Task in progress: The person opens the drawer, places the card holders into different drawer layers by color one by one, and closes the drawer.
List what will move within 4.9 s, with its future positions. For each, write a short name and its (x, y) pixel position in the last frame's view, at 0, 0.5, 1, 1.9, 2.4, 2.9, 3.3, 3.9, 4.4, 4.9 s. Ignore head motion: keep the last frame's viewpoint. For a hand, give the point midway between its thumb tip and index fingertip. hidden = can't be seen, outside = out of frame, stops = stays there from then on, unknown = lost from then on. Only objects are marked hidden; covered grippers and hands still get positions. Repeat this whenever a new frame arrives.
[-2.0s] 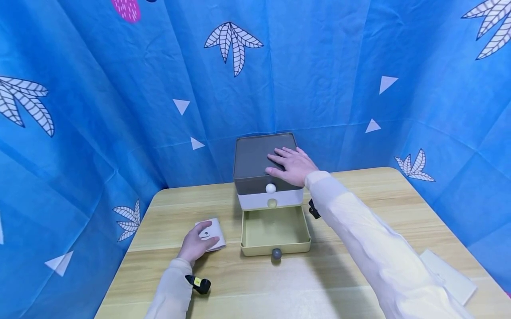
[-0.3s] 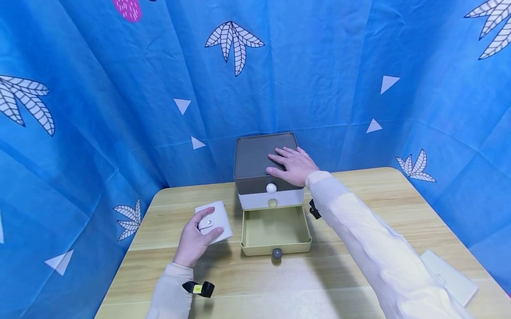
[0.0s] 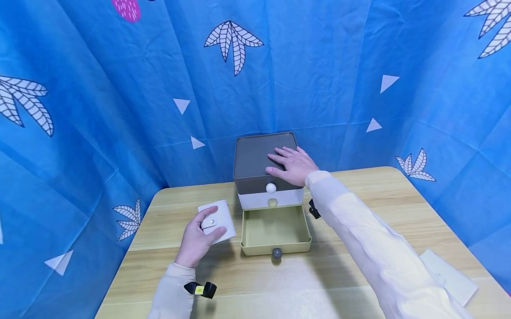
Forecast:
pale gray card holder with metal snap: (217, 222) (228, 221) (238, 222) (251, 224) (259, 225) (269, 226) (276, 226) (282, 222) (289, 223) (290, 222)
left hand: (218, 218) (230, 218) (239, 219) (253, 220) (261, 220) (271, 220) (278, 220) (282, 219) (289, 223) (290, 223)

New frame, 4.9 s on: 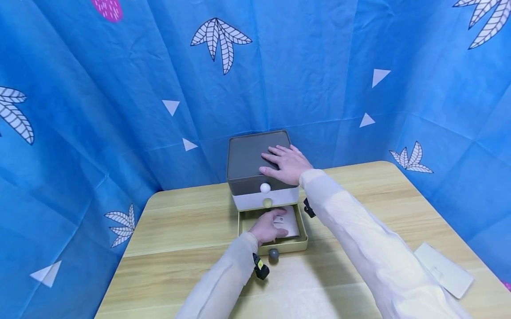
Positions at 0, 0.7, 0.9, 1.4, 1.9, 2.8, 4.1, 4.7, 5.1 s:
left hand: (285, 223) (287, 224) (287, 224) (287, 224) (282, 223) (270, 219) (248, 169) (249, 165) (252, 167)

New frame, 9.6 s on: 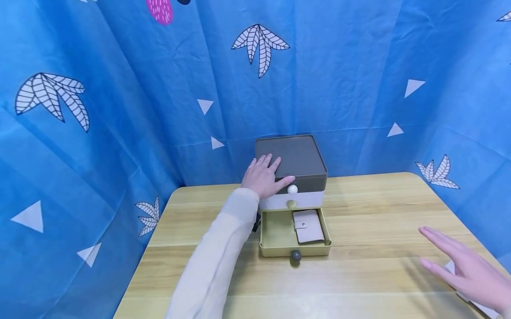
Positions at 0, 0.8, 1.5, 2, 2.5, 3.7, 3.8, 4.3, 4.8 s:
white card holder with strap tab: (474, 292) (474, 292) (474, 292) (466, 282) (464, 281) (444, 270) (441, 269) (433, 265) (410, 266)
right hand: (420, 244) (431, 263) (433, 267) (437, 269) (437, 270) (413, 261) (410, 260) (395, 258) (369, 262)

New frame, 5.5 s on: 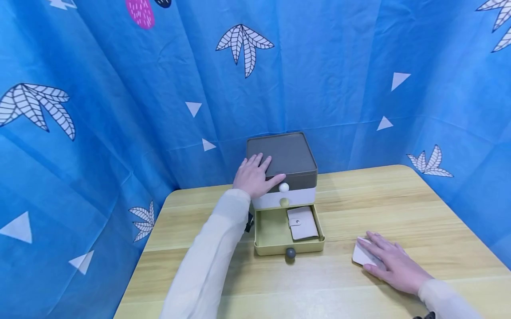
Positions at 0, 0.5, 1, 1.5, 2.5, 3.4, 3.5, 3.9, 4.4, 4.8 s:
white card holder with strap tab: (378, 257) (379, 257) (378, 256) (378, 257) (376, 253) (377, 252) (377, 250) (378, 248) (374, 246) (370, 240)
right hand: (358, 254) (375, 257) (373, 260) (372, 260) (371, 258) (375, 253) (376, 252) (375, 249) (371, 246) (368, 242)

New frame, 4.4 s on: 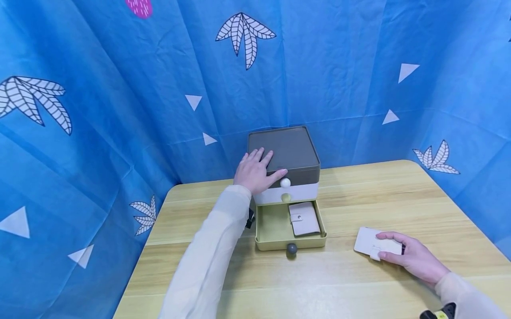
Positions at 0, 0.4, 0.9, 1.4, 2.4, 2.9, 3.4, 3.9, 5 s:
white card holder with strap tab: (378, 245) (375, 239) (369, 234) (364, 232) (341, 225) (321, 223) (303, 222) (292, 224) (276, 224)
right hand: (376, 244) (373, 240) (368, 235) (362, 231) (338, 222) (318, 220) (299, 218) (288, 220) (274, 217)

